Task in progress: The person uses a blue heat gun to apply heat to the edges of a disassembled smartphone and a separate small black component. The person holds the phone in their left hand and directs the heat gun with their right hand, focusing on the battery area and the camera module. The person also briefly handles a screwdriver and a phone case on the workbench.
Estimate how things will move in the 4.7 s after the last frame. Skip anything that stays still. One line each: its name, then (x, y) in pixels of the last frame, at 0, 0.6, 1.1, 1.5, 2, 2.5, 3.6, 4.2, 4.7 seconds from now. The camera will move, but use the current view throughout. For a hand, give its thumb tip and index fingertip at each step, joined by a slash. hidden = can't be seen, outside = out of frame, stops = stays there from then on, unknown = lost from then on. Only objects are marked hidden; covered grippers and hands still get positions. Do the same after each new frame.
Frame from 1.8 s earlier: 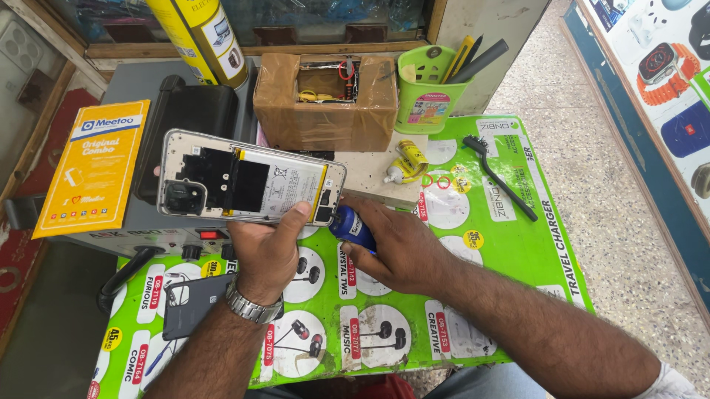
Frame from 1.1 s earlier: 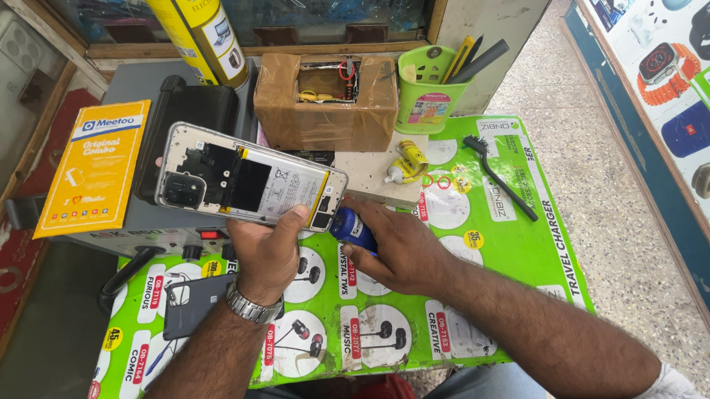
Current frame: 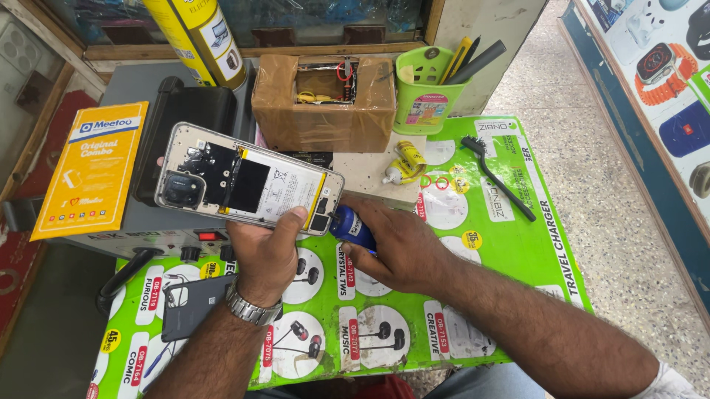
smartphone with back cover removed: (250, 180) (251, 180) (252, 187) (263, 171) (262, 178) stops
blue handheld tool with yellow buttons: (354, 228) (356, 225) (361, 227) (374, 219) (367, 218) (368, 213) (361, 222) stops
left hand: (298, 212)/(293, 189) (300, 212)/(295, 189) (300, 211)/(283, 175) (315, 199)/(299, 162) (309, 210)/(304, 185) stops
right hand: (348, 250)/(345, 199) (351, 246)/(347, 195) (359, 249)/(355, 193) (370, 240)/(368, 186) (361, 238)/(359, 192) (361, 235)/(359, 189) (358, 241)/(354, 193) (356, 247)/(350, 196) (359, 243)/(355, 192)

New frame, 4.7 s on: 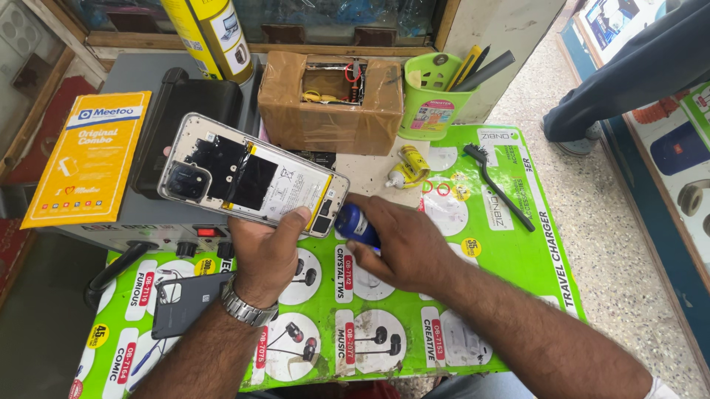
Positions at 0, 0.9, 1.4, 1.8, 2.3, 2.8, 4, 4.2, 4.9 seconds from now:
smartphone with back cover removed: (254, 175) (257, 173) (257, 174) (257, 173) (257, 173) (258, 172) (256, 174) (308, 192) (369, 283)
blue handheld tool with yellow buttons: (357, 226) (365, 216) (367, 213) (369, 210) (362, 220) (367, 212) (375, 208) (419, 176) (400, 207)
left hand: (301, 212)/(301, 188) (302, 212)/(303, 190) (303, 212)/(301, 190) (303, 212)/(302, 190) (303, 212)/(303, 190) (302, 212)/(303, 190) (299, 216)/(298, 186) (323, 236)/(337, 207) (337, 291)/(346, 281)
right hand: (354, 246)/(353, 195) (358, 236)/(359, 187) (358, 232)/(361, 182) (358, 230)/(362, 180) (357, 240)/(357, 192) (359, 236)/(360, 187) (368, 227)/(368, 177) (385, 196)/(397, 159) (397, 242)/(389, 213)

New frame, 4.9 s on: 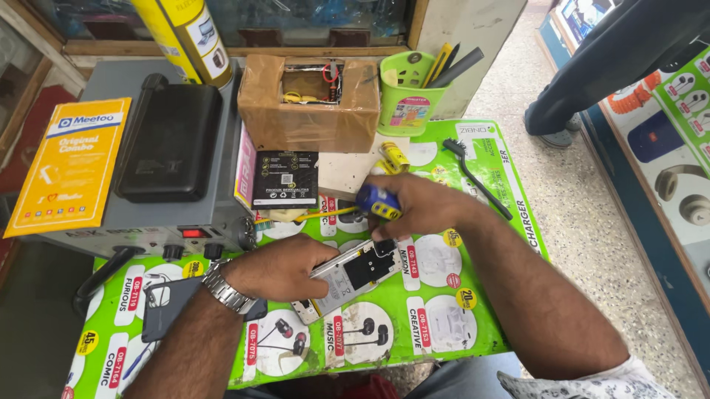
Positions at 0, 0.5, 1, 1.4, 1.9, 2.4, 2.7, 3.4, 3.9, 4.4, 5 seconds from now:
smartphone with back cover removed: (348, 277) (350, 275) (350, 275) (350, 275) (350, 275) (350, 275) (350, 275) (350, 275) (356, 263) (343, 225) (348, 194)
blue handheld tool with yellow buttons: (379, 203) (367, 213) (361, 223) (354, 235) (353, 235) (364, 226) (373, 193) (395, 166) (411, 159) (413, 166) (412, 177)
left hand: (321, 288)/(331, 278) (328, 279)/(342, 249) (336, 229)/(336, 218) (329, 236)/(324, 231) (328, 239)/(321, 233) (318, 230)/(313, 227) (323, 221)/(318, 218) (336, 218)/(315, 172) (362, 300)/(352, 231) (347, 243)/(335, 215) (317, 206)/(311, 195)
right hand: (377, 237)/(369, 209) (364, 237)/(367, 206) (357, 249)/(359, 210) (351, 258)/(356, 226) (355, 259)/(356, 223) (365, 244)/(368, 211) (361, 215)/(377, 182) (369, 176)/(394, 153) (382, 165)/(407, 147) (376, 175)/(393, 154) (373, 181)/(400, 158)

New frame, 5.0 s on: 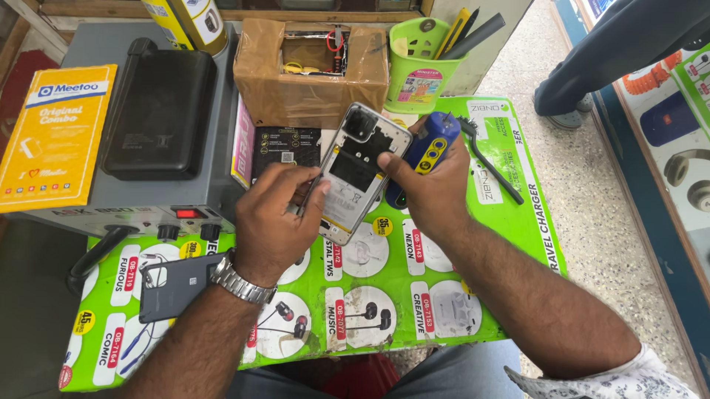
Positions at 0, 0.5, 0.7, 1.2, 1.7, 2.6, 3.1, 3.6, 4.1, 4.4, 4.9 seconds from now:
smartphone with back cover removed: (359, 173) (373, 171) (383, 165) (388, 184) (295, 146) (245, 137) (243, 136) (239, 143) (242, 142) (249, 144) (249, 144)
blue handheld tool with yellow buttons: (425, 155) (438, 151) (446, 145) (448, 136) (400, 176) (347, 230) (347, 227) (347, 225) (342, 229) (340, 236) (340, 235)
left hand: (323, 184)/(317, 172) (309, 189)/(290, 185) (314, 198)/(291, 172) (374, 204)/(379, 160) (288, 165)/(313, 122) (277, 165)/(279, 115) (285, 181)/(291, 131) (288, 192)/(293, 141) (283, 183)/(293, 137) stops
right hand: (383, 159)/(413, 135) (401, 146)/(430, 122) (413, 139)/(439, 117) (408, 142)/(428, 112) (391, 165)/(396, 141) (338, 250)/(338, 207) (343, 243)/(340, 213) (340, 243)/(331, 220) (337, 247)/(329, 224) stops

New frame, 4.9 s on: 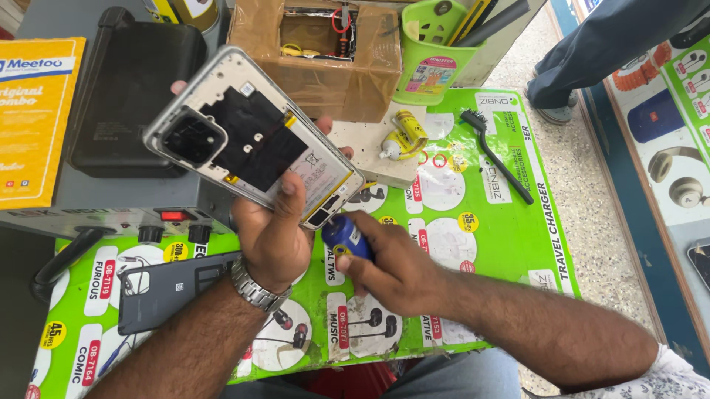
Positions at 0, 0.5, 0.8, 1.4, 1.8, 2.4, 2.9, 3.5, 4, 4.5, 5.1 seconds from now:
smartphone with back cover removed: (257, 140) (248, 129) (250, 123) (361, 168) (367, 177) (370, 179) (367, 211) (361, 210) (358, 217) (362, 230) (338, 226)
blue handheld tool with yellow buttons: (346, 241) (363, 218) (369, 209) (425, 181) (434, 184) (434, 183) (442, 166) (440, 188) (437, 229) (437, 181) (413, 172)
left hand: (291, 182)/(297, 126) (276, 164)/(284, 115) (276, 156)/(291, 112) (354, 190)/(356, 153) (362, 204)/(367, 168) (361, 209)/(365, 169) (359, 211)/(353, 161) (355, 195)/(340, 162) (352, 202)/(333, 174) (345, 196)/(324, 155) (337, 197)/(350, 154)
right hand: (343, 257)/(334, 230) (354, 241)/(351, 202) (361, 226)/(356, 187) (393, 188)/(414, 145) (391, 193)/(427, 150) (393, 194)/(428, 150) (401, 176)/(428, 135) (387, 200)/(430, 165) (381, 226)/(430, 199) (389, 191)/(427, 160) (374, 188)/(400, 153)

